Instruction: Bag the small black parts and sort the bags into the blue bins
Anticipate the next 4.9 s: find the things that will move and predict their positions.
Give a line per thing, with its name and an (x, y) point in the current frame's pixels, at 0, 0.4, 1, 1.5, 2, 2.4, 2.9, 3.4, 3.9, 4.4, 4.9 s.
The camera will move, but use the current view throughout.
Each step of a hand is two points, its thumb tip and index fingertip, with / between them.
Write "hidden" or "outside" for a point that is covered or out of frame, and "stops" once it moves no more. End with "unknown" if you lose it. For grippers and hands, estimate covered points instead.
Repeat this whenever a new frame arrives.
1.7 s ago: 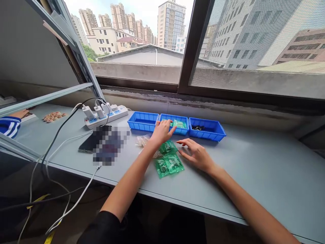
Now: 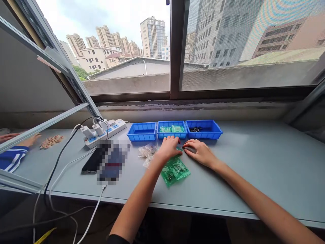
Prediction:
green bag of small parts: (177, 149) (179, 151) (188, 147) (187, 141) (192, 138) (194, 133) (165, 125) stops
green bag of small parts: (180, 170) (180, 170) (180, 170) (180, 170) (180, 170) (180, 170) (180, 170) (180, 170) (180, 167) (190, 144) (197, 138)
left hand: (181, 154)/(179, 145) (182, 153)/(179, 146) (189, 153)/(193, 138) (189, 147)/(185, 137) (187, 140)/(186, 139) (187, 137)/(187, 136) (162, 127)/(160, 123) (161, 129)/(161, 119) (173, 133)/(172, 129) (182, 132)/(181, 130) (186, 137)/(190, 131)
right hand: (185, 150)/(182, 150) (186, 150)/(183, 149) (186, 144)/(184, 142) (190, 142)/(187, 136) (191, 140)/(189, 134) (194, 136)/(194, 133) (192, 138)/(190, 133) (185, 149)/(180, 147) (177, 180)/(171, 163) (187, 146)/(186, 134) (198, 136)/(193, 141)

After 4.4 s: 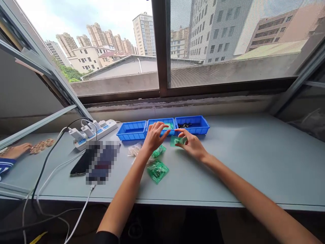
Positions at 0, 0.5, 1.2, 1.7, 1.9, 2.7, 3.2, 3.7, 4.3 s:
green bag of small parts: (177, 141) (182, 136) (161, 120) (155, 123) (154, 126) stops
green bag of small parts: (159, 151) (159, 151) (159, 151) (159, 151) (159, 151) (161, 149) (162, 144) (172, 134) (176, 127)
left hand: (169, 130)/(169, 128) (173, 135)/(176, 128) (159, 124)/(158, 126) (150, 126)/(151, 127) (150, 126)/(149, 120) (166, 148)/(163, 143) (164, 147)/(166, 138) (176, 133)/(173, 133) (175, 132)/(175, 128)
right hand: (175, 143)/(173, 132) (183, 134)/(179, 138) (181, 132)/(182, 125) (178, 137)/(177, 132) (177, 139)/(175, 133) (176, 144)/(171, 142) (175, 142)/(174, 139) (178, 133)/(179, 130) (185, 131)/(182, 135)

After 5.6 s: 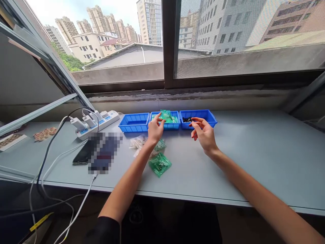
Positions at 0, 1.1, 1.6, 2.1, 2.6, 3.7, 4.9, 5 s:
green bag of small parts: (166, 117) (156, 121) stops
pale green translucent bag of parts: (160, 146) (160, 146) (160, 146) (160, 146) (160, 146) (170, 146) (176, 131) (175, 128)
left hand: (163, 120)/(162, 113) (171, 126)/(169, 125) (168, 126)/(167, 126) (166, 127)/(166, 126) (168, 132)/(163, 132) (175, 154)/(166, 140) (184, 137)/(175, 128) (184, 134)/(175, 130)
right hand: (191, 122)/(191, 120) (187, 126)/(188, 125) (181, 138)/(178, 138) (179, 142)/(176, 141) (180, 142)/(176, 142) (179, 143)/(176, 142) (177, 134)/(179, 129) (180, 131)/(180, 127)

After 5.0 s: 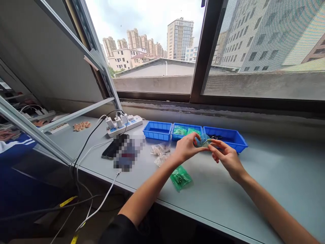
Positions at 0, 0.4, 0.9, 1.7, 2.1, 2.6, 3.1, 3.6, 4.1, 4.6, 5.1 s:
pale green translucent bag of parts: (203, 141) (207, 140) (209, 142) (208, 141) (174, 120) (181, 129) stops
green bag of small parts: (180, 178) (180, 178) (180, 178) (180, 178) (180, 178) (180, 178) (184, 176) (189, 165) (216, 143) (210, 145) (210, 147)
left hand: (211, 149)/(200, 143) (208, 141)/(201, 144) (208, 144)/(205, 144) (206, 138)/(202, 141) (170, 121)/(170, 121) (176, 130)/(177, 124) (186, 135)/(185, 133) (187, 128)/(188, 129) (206, 151)/(204, 141) (203, 145)/(202, 143) (201, 146)/(201, 145)
right hand: (208, 145)/(206, 141) (210, 145)/(208, 139) (210, 144)/(208, 140) (211, 142)/(209, 138) (215, 140)/(213, 137) (195, 156)/(193, 156) (183, 186)/(182, 175) (187, 170)/(184, 159) (211, 144)/(213, 137) (210, 145)/(207, 145) (208, 147)/(205, 147)

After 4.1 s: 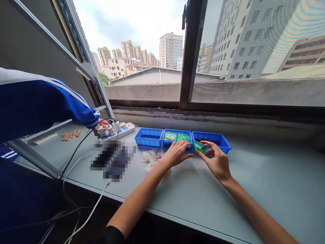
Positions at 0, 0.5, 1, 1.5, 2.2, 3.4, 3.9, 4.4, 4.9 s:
green bag of small parts: (202, 148) (197, 150) (197, 152) (197, 151) (183, 134) (175, 136) (183, 138) stops
left hand: (194, 157)/(192, 146) (192, 151)/(191, 149) (190, 151)/(190, 151) (190, 150)/(191, 149) (180, 135)/(177, 134) (173, 135)/(169, 128) (180, 141)/(183, 136) (189, 150)/(186, 145) (193, 152)/(190, 153)
right hand: (198, 149)/(200, 143) (197, 150)/(195, 150) (195, 152)/(193, 153) (195, 150)/(193, 151) (200, 146)/(201, 139) (197, 153)/(194, 150) (196, 153)/(193, 152) (195, 155)/(192, 154) (193, 157)/(192, 158)

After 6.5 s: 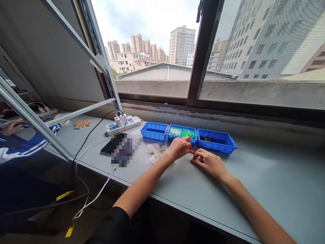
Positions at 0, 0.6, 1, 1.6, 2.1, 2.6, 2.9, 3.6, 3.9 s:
left hand: (193, 153)/(189, 150) (192, 151)/(189, 150) (190, 148)/(189, 150) (191, 150)/(190, 151) (192, 151)/(189, 152) (171, 152)/(165, 147) (168, 152)/(170, 151) (175, 160)/(171, 151) (180, 149)/(184, 147)

